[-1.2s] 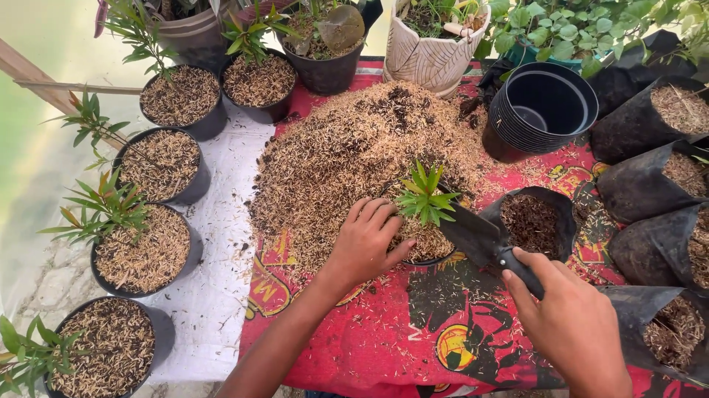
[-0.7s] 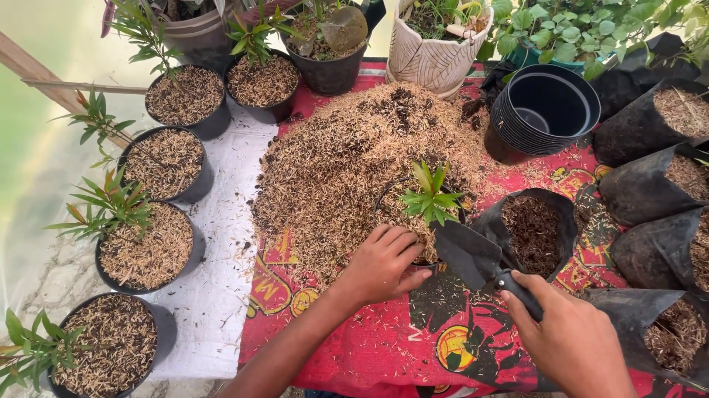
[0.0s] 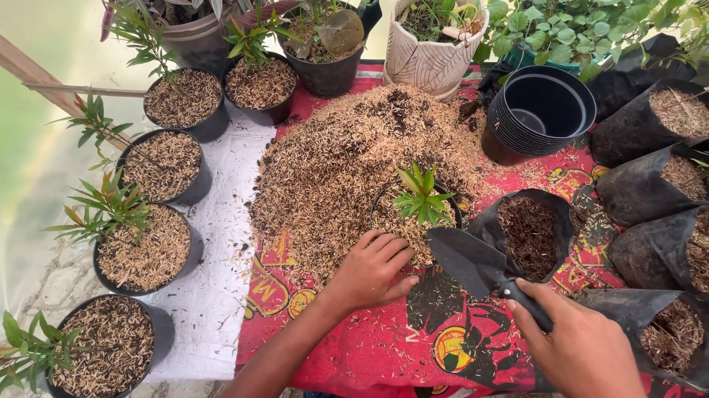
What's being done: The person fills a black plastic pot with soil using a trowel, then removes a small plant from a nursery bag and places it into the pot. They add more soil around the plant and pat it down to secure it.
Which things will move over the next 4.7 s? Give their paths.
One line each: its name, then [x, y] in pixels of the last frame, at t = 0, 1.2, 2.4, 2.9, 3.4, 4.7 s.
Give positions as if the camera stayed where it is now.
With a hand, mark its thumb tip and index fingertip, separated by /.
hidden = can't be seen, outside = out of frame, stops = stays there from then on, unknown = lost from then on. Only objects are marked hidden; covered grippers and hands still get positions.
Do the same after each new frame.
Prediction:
black garden trowel: [485, 274] [472, 239] [477, 294] [474, 274] [467, 242] [470, 281]
left hand: [418, 280]/[412, 255] [409, 244]/[401, 217] [420, 279]/[416, 260] [416, 261]/[402, 216] [387, 224]/[391, 212] [405, 245]/[400, 236]
right hand: [513, 309]/[520, 284] [485, 274]/[495, 251] [506, 326]/[508, 319] [497, 309]/[502, 299] [480, 274]/[487, 264] [498, 311]/[503, 303]

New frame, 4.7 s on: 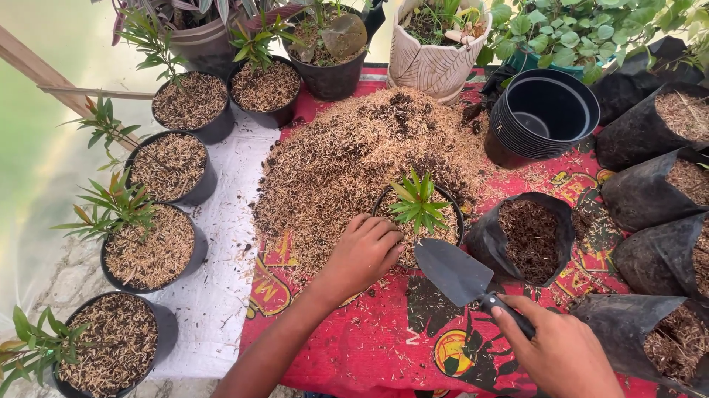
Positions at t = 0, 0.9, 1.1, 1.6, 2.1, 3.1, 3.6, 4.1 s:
black garden trowel: [470, 284] [467, 241] [473, 250] [476, 292] [465, 281] [470, 256] [500, 307] [479, 325]
left hand: [404, 247]/[400, 238] [418, 243]/[410, 206] [421, 245]/[412, 214] [418, 286]/[409, 251] [413, 282]/[402, 248] [419, 263]/[408, 222] [410, 280]/[402, 244] [430, 293]/[424, 260]
right hand: [497, 314]/[503, 307] [484, 269]/[489, 261] [490, 284]/[498, 275] [503, 325]/[509, 312] [494, 314]/[494, 303] [488, 288]/[494, 275] [528, 340]/[525, 331] [491, 357]/[500, 345]

